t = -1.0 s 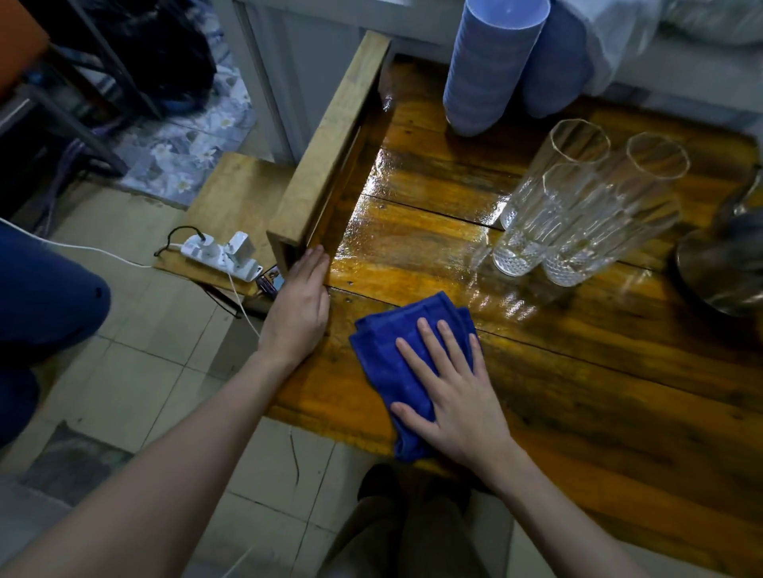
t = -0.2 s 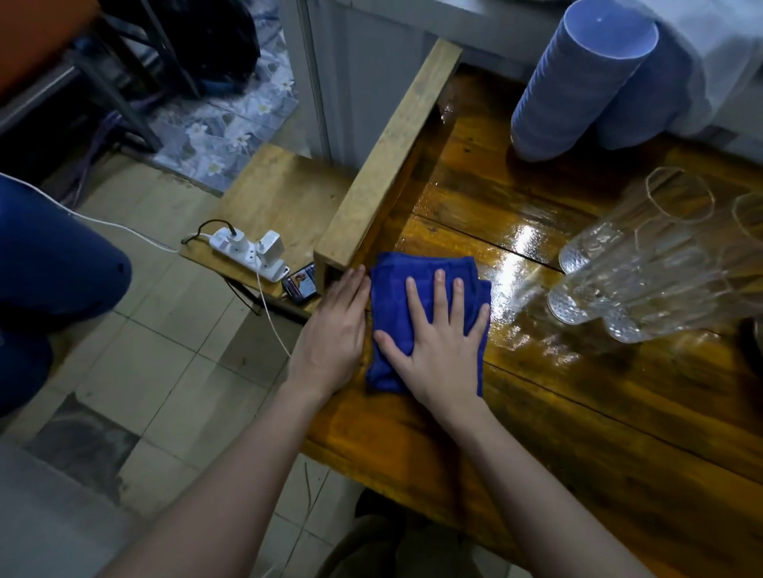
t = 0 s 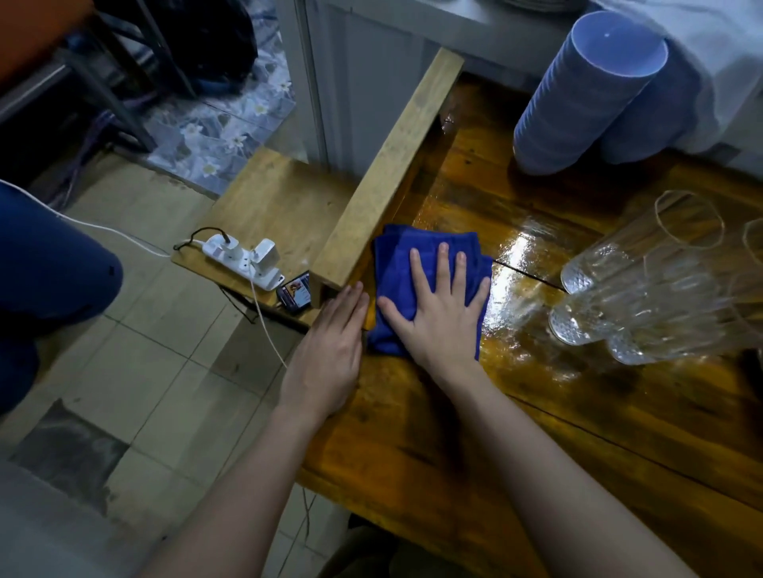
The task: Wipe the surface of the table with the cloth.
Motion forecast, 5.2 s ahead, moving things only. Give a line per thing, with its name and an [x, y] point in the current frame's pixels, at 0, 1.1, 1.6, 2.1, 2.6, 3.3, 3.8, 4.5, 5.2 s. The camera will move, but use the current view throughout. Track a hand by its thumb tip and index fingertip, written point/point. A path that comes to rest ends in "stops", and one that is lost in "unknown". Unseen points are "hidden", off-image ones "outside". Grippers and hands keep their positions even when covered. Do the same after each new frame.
blue cloth: [429, 292] [460, 382] [474, 393] [486, 308] [466, 228] [434, 375] [572, 482] [464, 426] [517, 450]
left hand: [359, 331]/[363, 293] [358, 333]/[367, 297] [392, 326]/[390, 286] [389, 323]/[388, 282] [374, 317]/[377, 277] [372, 316]/[380, 283] [386, 374]/[383, 331] [357, 393]/[365, 351] [362, 398]/[362, 355]
right hand: [384, 298]/[418, 252] [417, 396]/[455, 337] [420, 397]/[483, 344] [447, 300]/[496, 263] [435, 227]/[463, 194] [400, 394]/[425, 338] [540, 494]/[575, 435] [402, 431]/[443, 371] [470, 454]/[502, 396]

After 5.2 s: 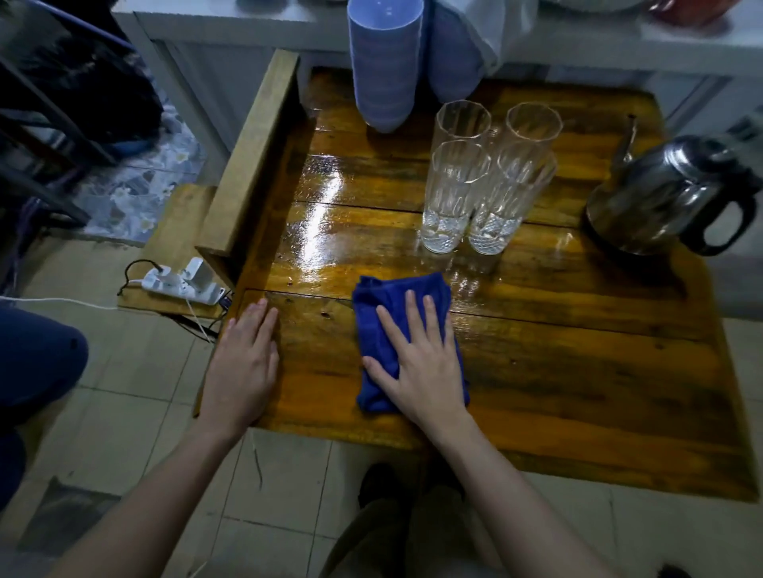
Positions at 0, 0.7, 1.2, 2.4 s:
blue cloth: [408, 342] [635, 356] [632, 354] [531, 352]
left hand: [273, 340]/[270, 310] [389, 339]/[387, 300] [385, 337]/[383, 296] [462, 358]/[443, 317]
right hand: [368, 355]/[388, 305] [591, 355]/[621, 320] [585, 345]/[623, 316] [494, 362]/[514, 313]

